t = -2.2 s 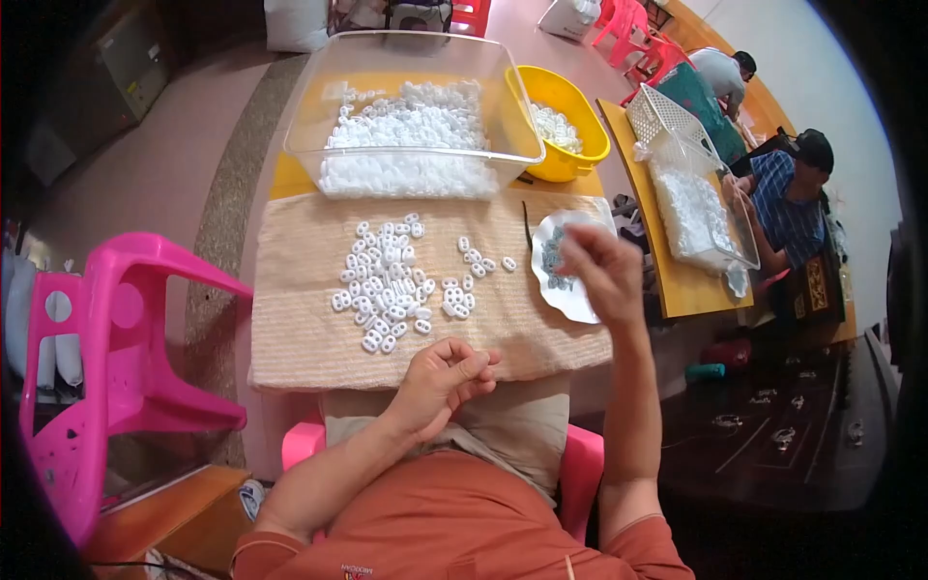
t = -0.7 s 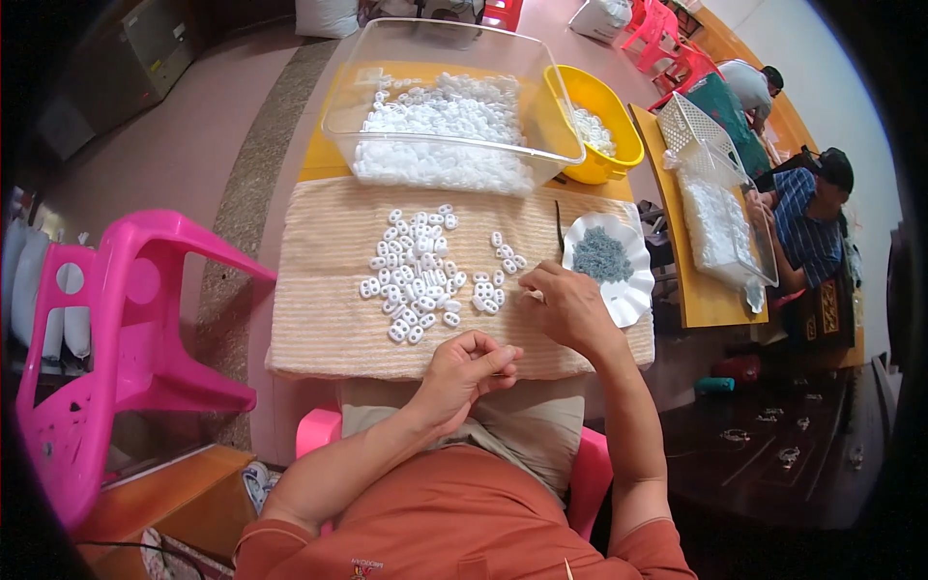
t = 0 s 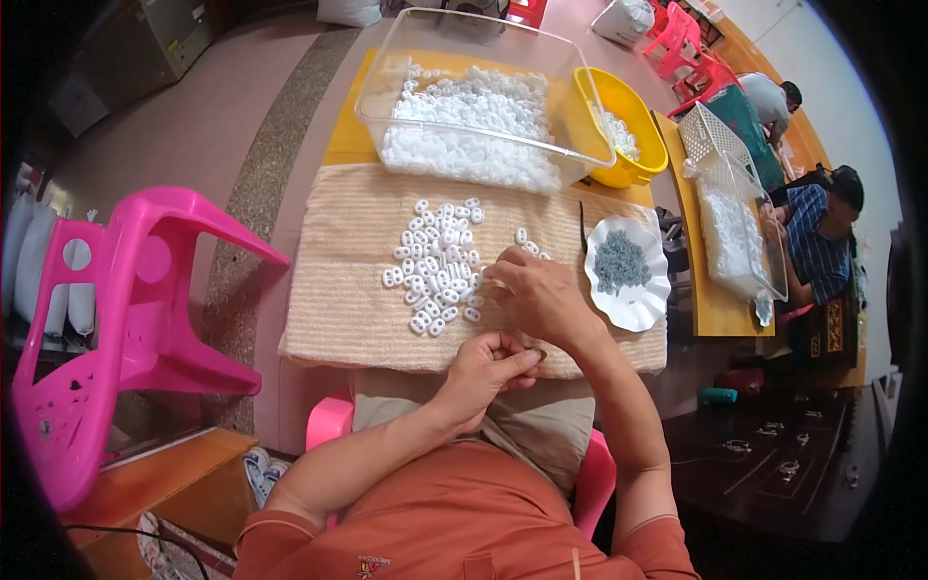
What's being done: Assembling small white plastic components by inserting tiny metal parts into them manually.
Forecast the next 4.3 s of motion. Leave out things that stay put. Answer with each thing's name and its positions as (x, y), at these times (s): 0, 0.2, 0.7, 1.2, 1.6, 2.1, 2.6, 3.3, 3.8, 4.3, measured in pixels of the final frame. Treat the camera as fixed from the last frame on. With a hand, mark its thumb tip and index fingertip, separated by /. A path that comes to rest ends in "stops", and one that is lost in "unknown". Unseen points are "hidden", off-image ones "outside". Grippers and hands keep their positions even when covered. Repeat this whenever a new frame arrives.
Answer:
right hand: (504, 293)/(498, 281) (501, 293)/(496, 280) (493, 293)/(481, 280) (511, 284)/(503, 273) (528, 293)/(525, 282) (535, 288)/(530, 269) (543, 305)/(535, 288) (530, 301)/(528, 286) (527, 293)/(524, 284) (506, 304)/(513, 268)

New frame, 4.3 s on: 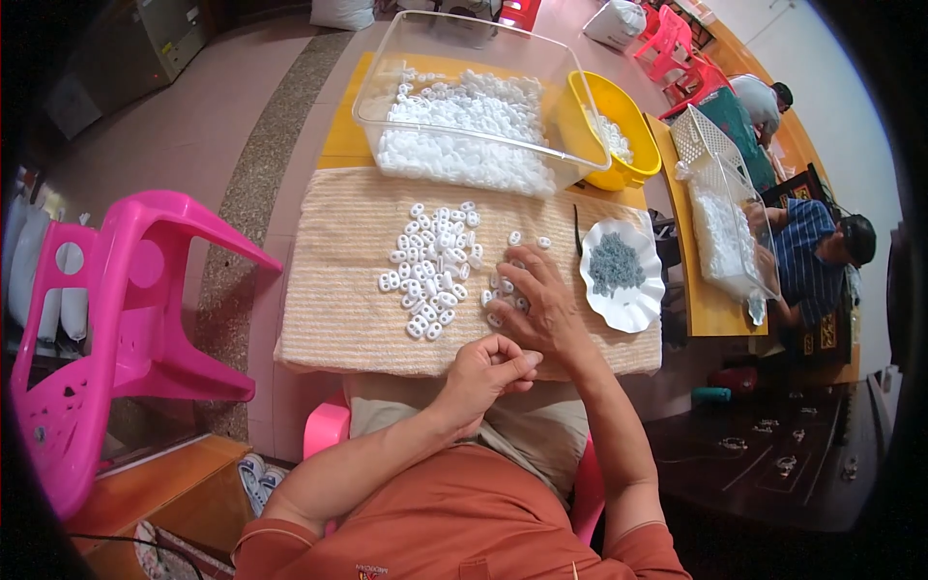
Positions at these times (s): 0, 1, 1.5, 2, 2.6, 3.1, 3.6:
left hand: (533, 356)/(525, 359) (521, 348)/(518, 345) (501, 331)/(500, 332) stops
right hand: (501, 307)/(508, 271) (523, 148)/(526, 127) (463, 100)/(463, 96) (438, 106)/(434, 93) (450, 104)/(457, 104) (469, 79)/(481, 83) (555, 131)/(556, 146)

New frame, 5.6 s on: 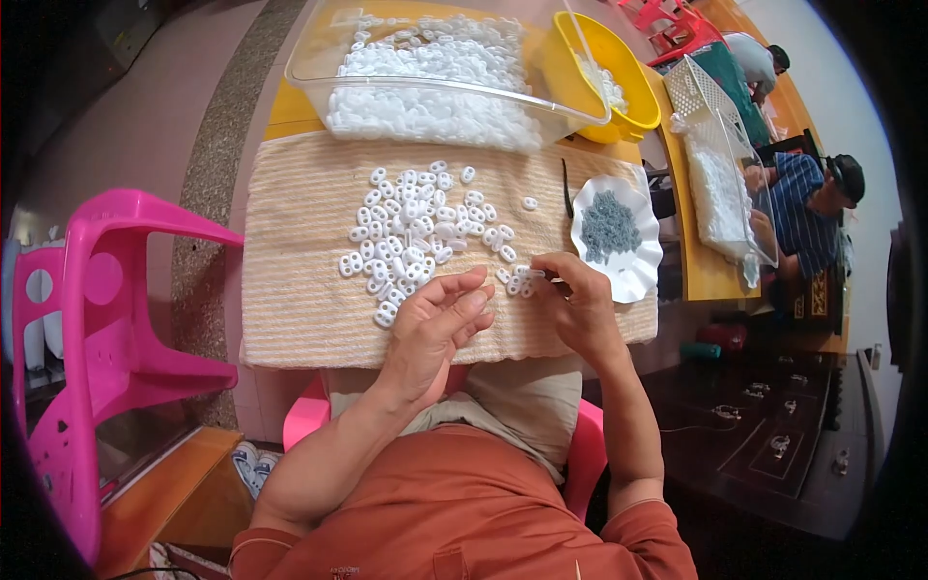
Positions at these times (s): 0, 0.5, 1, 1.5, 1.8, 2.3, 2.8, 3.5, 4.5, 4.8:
left hand: (477, 297)/(482, 277) (476, 301)/(483, 282) (476, 303)/(483, 288) (476, 304)/(482, 289) (478, 306)/(481, 292) (503, 324)/(508, 315) (491, 315)/(491, 311) (496, 325)/(494, 317) stops
right hand: (543, 284)/(539, 265) (544, 279)/(544, 264) (531, 300)/(535, 286) (531, 300)/(536, 289) (535, 300)/(538, 293) (519, 321)/(514, 311) (540, 298)/(538, 290) (574, 299)/(580, 285) (625, 269)/(625, 260) (586, 292)/(594, 285)

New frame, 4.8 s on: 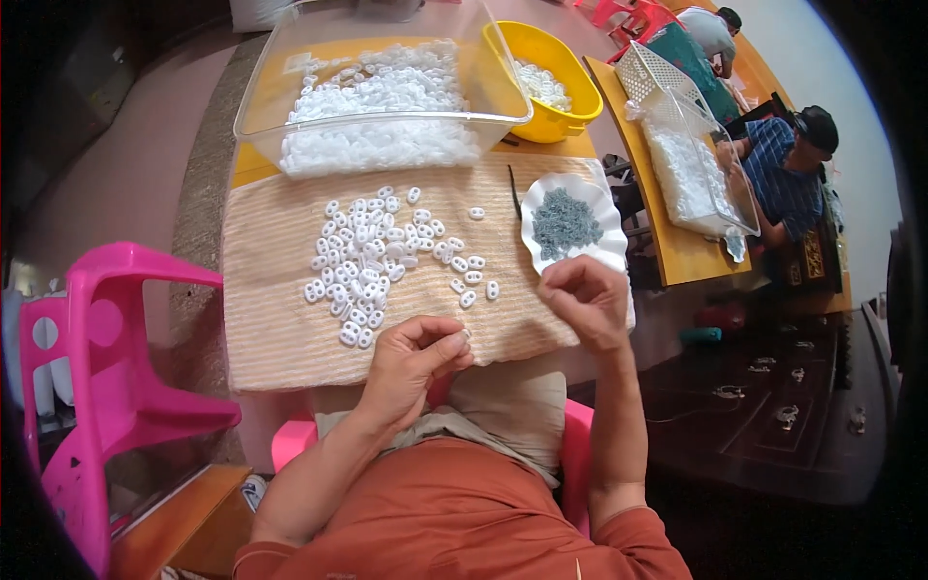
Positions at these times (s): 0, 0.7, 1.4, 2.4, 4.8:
right hand: (545, 291)/(552, 282) (480, 337)/(471, 325) (478, 342)/(467, 328) (475, 325)/(472, 323) (475, 331)/(473, 331)

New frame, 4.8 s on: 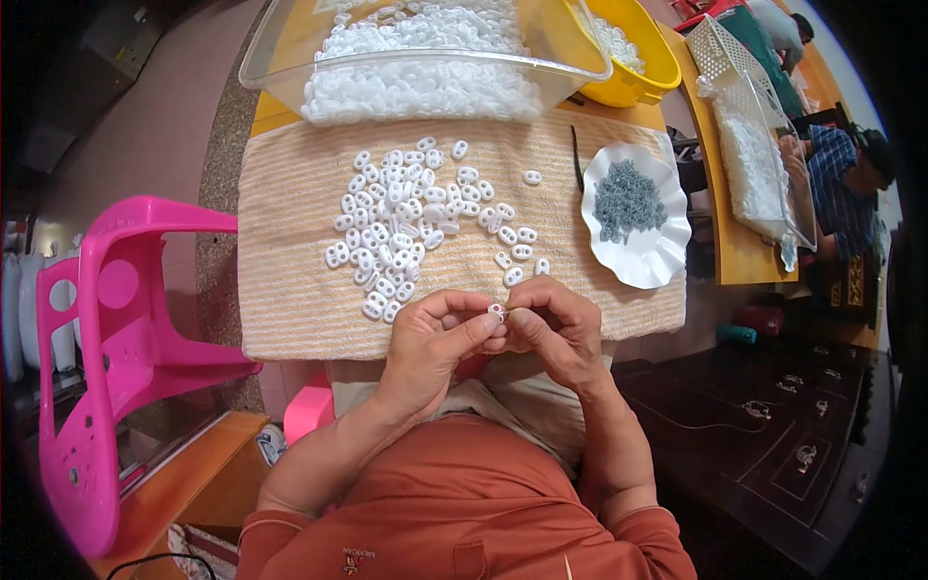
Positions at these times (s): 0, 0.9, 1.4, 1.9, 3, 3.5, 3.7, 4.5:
right hand: (517, 316)/(514, 315) (515, 320)/(512, 323) (516, 314)/(510, 312) (534, 306)/(530, 293) (521, 315)/(518, 314) (544, 283)/(542, 270) (532, 285)/(525, 271) (520, 304)/(526, 296)

